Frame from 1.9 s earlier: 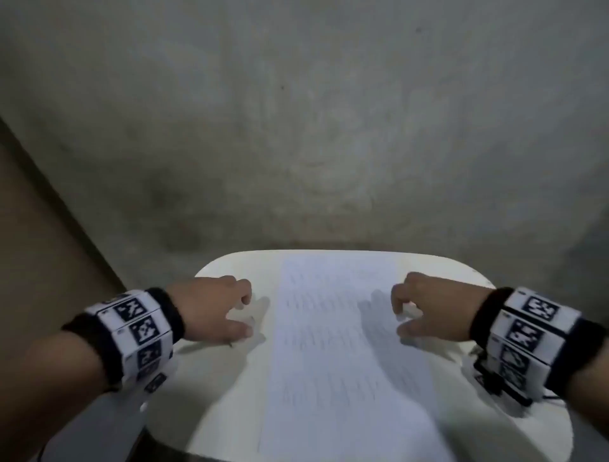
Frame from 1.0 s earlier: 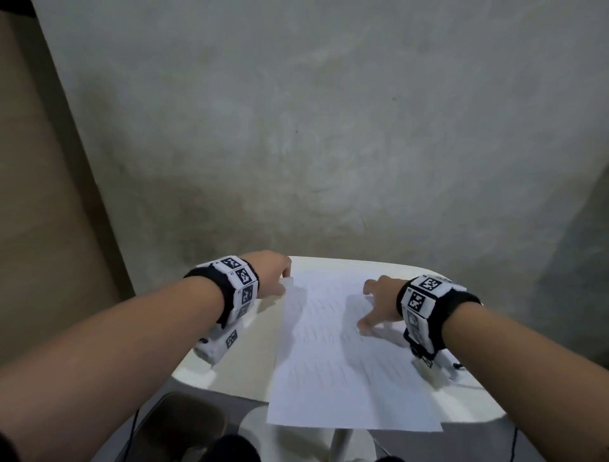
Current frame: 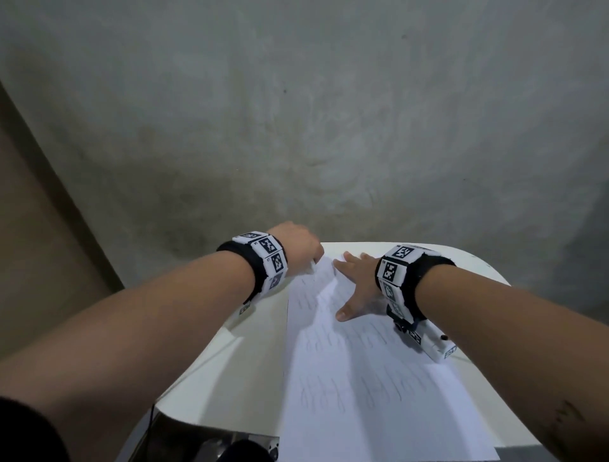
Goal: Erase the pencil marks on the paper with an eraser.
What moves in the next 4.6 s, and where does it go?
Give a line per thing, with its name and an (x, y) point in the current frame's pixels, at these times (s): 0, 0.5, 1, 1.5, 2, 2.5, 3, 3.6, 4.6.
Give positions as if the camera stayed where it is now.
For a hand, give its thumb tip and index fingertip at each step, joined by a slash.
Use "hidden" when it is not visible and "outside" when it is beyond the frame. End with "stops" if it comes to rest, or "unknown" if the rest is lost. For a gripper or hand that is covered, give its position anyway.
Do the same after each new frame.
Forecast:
small white eraser: (313, 264) (318, 268) (303, 269) (290, 271) (323, 272) (318, 274) (303, 282) (312, 281) (323, 266)
left hand: (313, 264)/(311, 261) (319, 263)/(317, 260) (301, 270)/(301, 268) (289, 265)/(290, 265) (321, 267)/(321, 264) (320, 272)/(317, 269) (302, 277)/(299, 275) (311, 278)/(309, 274) (319, 262)/(322, 262)
right hand: (335, 317)/(336, 259) (335, 318)/(336, 261) (335, 319)/(336, 257) (335, 317)/(336, 257) (336, 315)/(333, 261) (333, 320)/(332, 258) (334, 319)/(336, 258) (365, 312)/(363, 253) (361, 316)/(358, 256)

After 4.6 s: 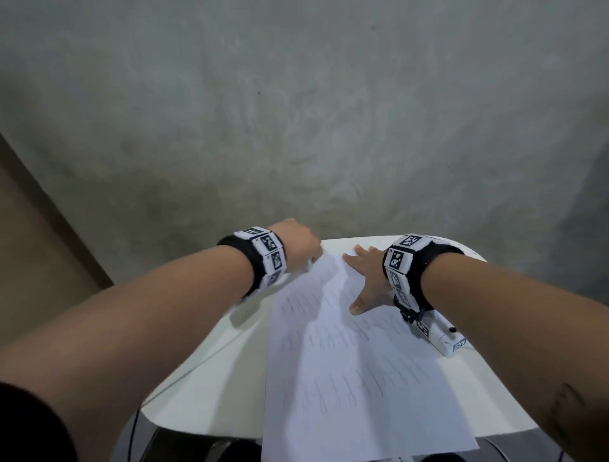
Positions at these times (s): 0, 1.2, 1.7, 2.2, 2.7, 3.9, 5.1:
small white eraser: (309, 265) (302, 276) (331, 277) (300, 276) (319, 270) (314, 276) (312, 277)
left hand: (305, 261)/(308, 261) (302, 273)/(303, 270) (329, 271)/(329, 271) (295, 272)/(303, 274) (316, 265)/(323, 267) (309, 269)/(317, 272) (309, 273)/(315, 275)
right hand: (349, 312)/(345, 252) (348, 312)/(345, 251) (347, 316)/(344, 252) (366, 304)/(367, 246) (367, 308)/(369, 249) (362, 309)/(362, 250) (360, 309)/(362, 249)

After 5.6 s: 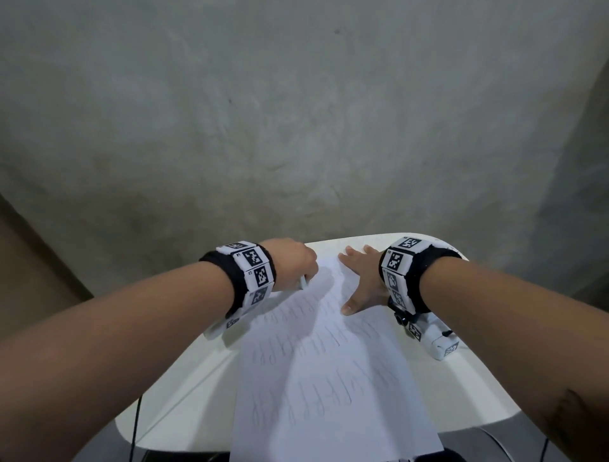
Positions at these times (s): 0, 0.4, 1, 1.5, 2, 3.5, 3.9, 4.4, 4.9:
white paper sheet with pencil marks: (319, 348) (299, 345) (299, 343) (301, 344) (299, 344) (304, 348) (303, 346) (295, 344) (293, 344)
small white eraser: (304, 282) (329, 259) (333, 267) (309, 275) (330, 268) (332, 271) (334, 271) (341, 272) (329, 265)
left hand: (299, 277)/(306, 278) (322, 259)/(328, 257) (330, 265)/(333, 264) (305, 273)/(311, 273) (326, 266)/(332, 266) (330, 269)/(337, 269) (331, 270)/(335, 268) (336, 271)/(342, 272) (322, 262)/(328, 265)
right hand: (341, 311)/(341, 251) (347, 305)/(348, 255) (349, 306)/(344, 250) (347, 306)/(347, 249) (348, 308)/(342, 251) (345, 296)/(346, 258) stops

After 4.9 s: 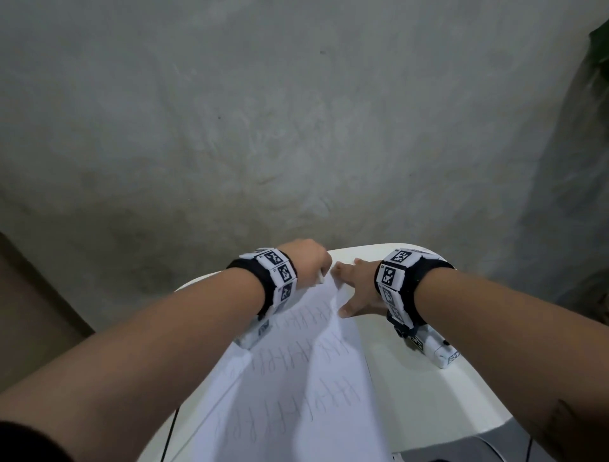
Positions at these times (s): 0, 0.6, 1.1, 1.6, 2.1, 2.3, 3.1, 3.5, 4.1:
small white eraser: (321, 277) (331, 267) (324, 274) (310, 277) (334, 276) (296, 288) (302, 294) (299, 282) (272, 297)
left hand: (313, 274)/(319, 277) (321, 268)/(329, 269) (320, 273)/(324, 273) (307, 274)/(312, 277) (327, 277)/(333, 274) (291, 287)/(297, 289) (300, 292)/(304, 293) (294, 282)/(299, 281) (266, 296)/(272, 298)

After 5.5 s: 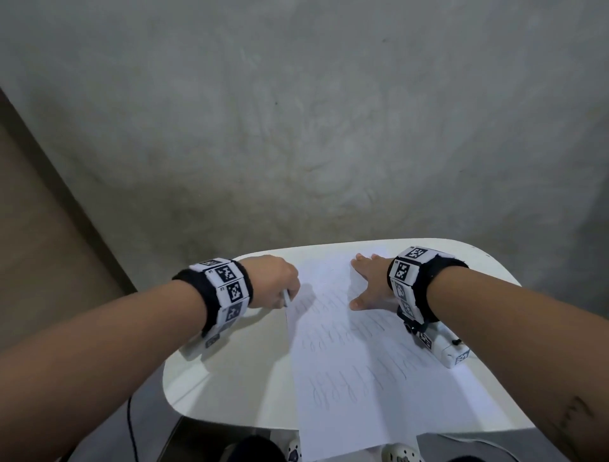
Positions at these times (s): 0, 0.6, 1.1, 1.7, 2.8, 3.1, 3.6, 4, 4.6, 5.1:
small white eraser: (286, 297) (309, 293) (322, 279) (305, 291) (298, 306) (307, 304) (311, 294) (320, 294) (305, 308) (303, 310)
left hand: (280, 297)/(289, 299) (305, 291)/(310, 291) (318, 277)/(326, 272) (300, 284)/(310, 288) (294, 301)/(302, 305) (301, 302)/(309, 304) (306, 295)/(313, 297) (312, 295)/(321, 296) (301, 306)/(310, 309) (297, 310)/(305, 311)

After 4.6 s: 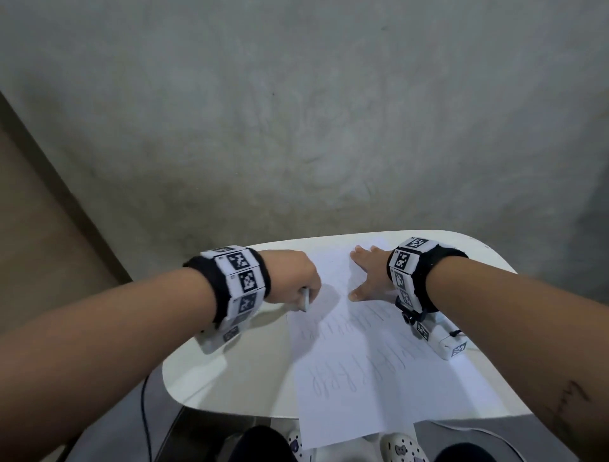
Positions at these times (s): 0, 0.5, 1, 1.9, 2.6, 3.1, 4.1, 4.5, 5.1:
small white eraser: (304, 299) (302, 301) (325, 292) (308, 304) (330, 290) (340, 280) (352, 283) (350, 285) (333, 292)
left hand: (300, 298)/(309, 301) (296, 301)/(305, 303) (320, 293)/(328, 293) (307, 305)/(312, 304) (324, 289)/(333, 290) (334, 269)/(343, 276) (347, 284)/(353, 287) (347, 284)/(353, 285) (328, 292)/(336, 294)

